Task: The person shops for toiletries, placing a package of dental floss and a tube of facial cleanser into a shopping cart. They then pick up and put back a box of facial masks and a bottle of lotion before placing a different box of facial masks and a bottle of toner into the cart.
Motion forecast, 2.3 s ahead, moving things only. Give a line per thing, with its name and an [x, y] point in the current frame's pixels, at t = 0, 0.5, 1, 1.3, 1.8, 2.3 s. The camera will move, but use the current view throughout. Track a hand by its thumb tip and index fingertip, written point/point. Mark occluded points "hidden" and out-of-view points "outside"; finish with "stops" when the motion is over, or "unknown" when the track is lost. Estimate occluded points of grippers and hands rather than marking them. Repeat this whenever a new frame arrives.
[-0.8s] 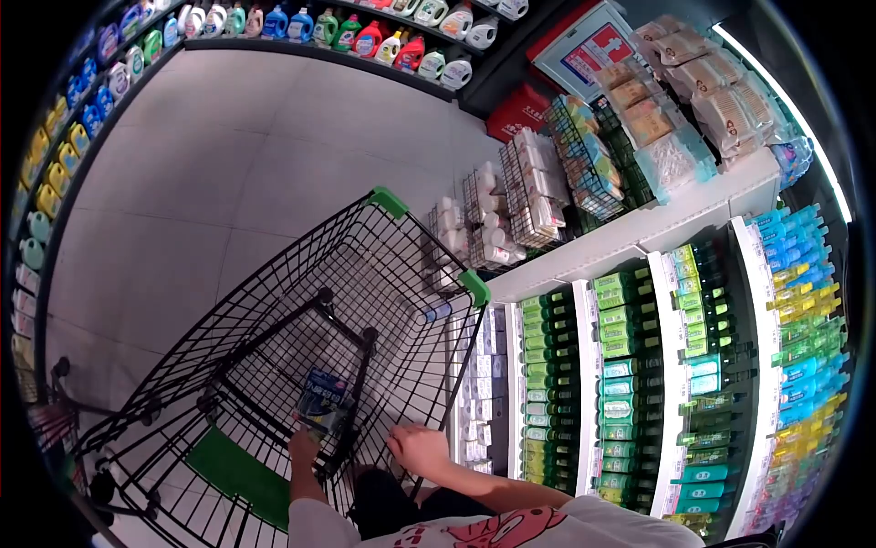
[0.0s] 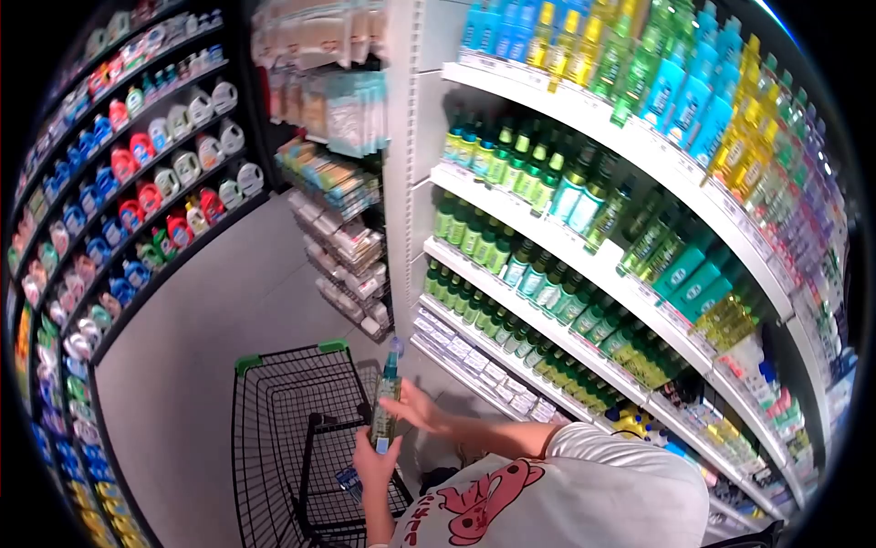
green translucent spray bottle: [386, 406] [520, 352] [571, 331] [588, 347] [625, 279] [653, 225]
left hand: [398, 439]/[368, 429] [511, 387]/[512, 373] [548, 366]/[541, 335] [570, 385]/[567, 360] [596, 303]/[599, 276] [626, 218]/[637, 193]
right hand: [382, 402]/[383, 392] [536, 327]/[524, 333] [597, 298]/[596, 298] [605, 309]/[605, 295] [650, 265]/[657, 250] [659, 222]/[669, 208]

